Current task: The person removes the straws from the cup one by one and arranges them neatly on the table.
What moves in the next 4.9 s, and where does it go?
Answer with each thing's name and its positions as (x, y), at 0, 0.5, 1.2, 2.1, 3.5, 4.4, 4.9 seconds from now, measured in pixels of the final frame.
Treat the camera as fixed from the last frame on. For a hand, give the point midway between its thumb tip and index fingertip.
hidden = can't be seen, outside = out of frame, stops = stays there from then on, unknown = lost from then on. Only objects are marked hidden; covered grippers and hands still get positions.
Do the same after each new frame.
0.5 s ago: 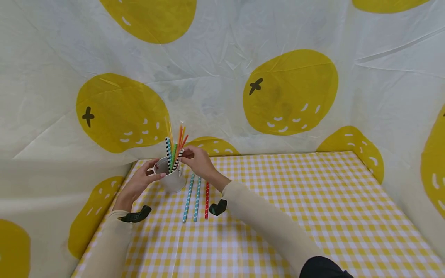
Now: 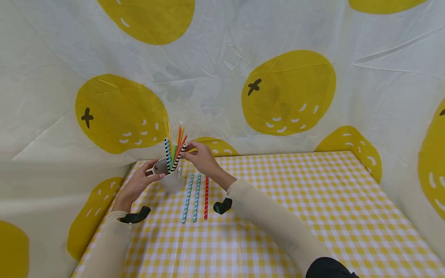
black and white striped straw: (178, 159) (182, 153) (199, 160) (213, 174) (213, 194) stops
right hand: (185, 152) (193, 141) (205, 139) (216, 156) (216, 181) stops

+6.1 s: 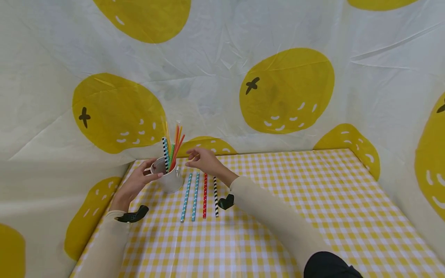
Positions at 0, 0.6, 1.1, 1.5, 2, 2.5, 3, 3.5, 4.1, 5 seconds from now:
green dotted straw: (172, 158) (172, 158) (172, 158) (170, 159) (171, 156) (174, 148) (172, 135) (183, 133) (212, 145) (223, 166)
right hand: (189, 159) (179, 153) (177, 148) (174, 152) (175, 136) (179, 123) (182, 113) (189, 104) (206, 115) (224, 145)

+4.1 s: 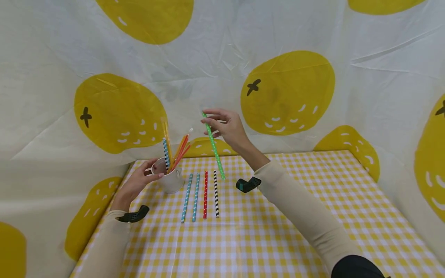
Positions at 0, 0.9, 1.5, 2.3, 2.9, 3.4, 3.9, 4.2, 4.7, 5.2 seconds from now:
green dotted straw: (214, 146) (224, 167) (227, 185) (225, 193) (224, 193) (220, 197) stops
right hand: (208, 116) (225, 146) (227, 166) (225, 178) (225, 179) (226, 175) (219, 170) (209, 168) (196, 152) (190, 144)

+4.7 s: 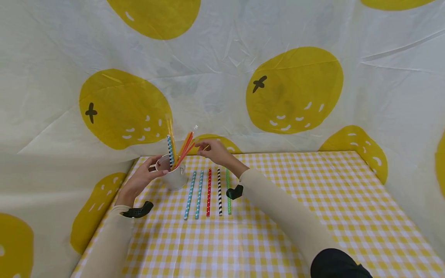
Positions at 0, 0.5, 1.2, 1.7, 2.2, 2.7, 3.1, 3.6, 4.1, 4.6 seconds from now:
light blue dotted straw: (170, 150) (170, 150) (170, 150) (170, 150) (169, 150) (174, 152) (177, 153) (180, 151) (186, 140) (194, 132)
right hand: (200, 150) (194, 142) (179, 141) (172, 142) (169, 142) (176, 142) (182, 150) (186, 151) (189, 133) (200, 122)

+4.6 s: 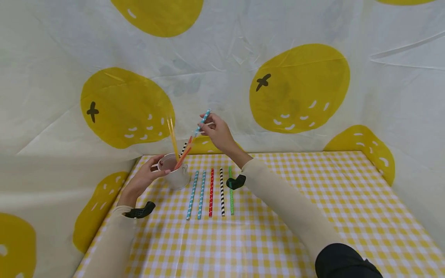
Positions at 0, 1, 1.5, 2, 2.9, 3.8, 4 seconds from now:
light blue dotted straw: (197, 131) (221, 133) (234, 142) (243, 154) (244, 177) (242, 189) (242, 190)
right hand: (203, 121) (228, 118) (239, 128) (248, 137) (245, 164) (242, 177) (241, 178)

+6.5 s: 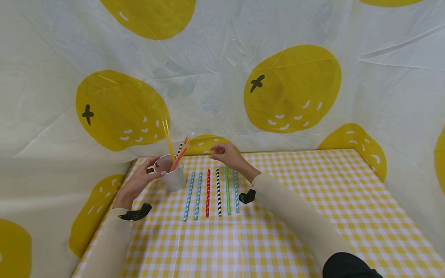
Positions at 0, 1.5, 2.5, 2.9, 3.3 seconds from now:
black and white striped straw: (178, 153) (179, 154) (189, 145) (199, 137) (210, 139)
right hand: (214, 154) (183, 153) (199, 133) (210, 124) (220, 121)

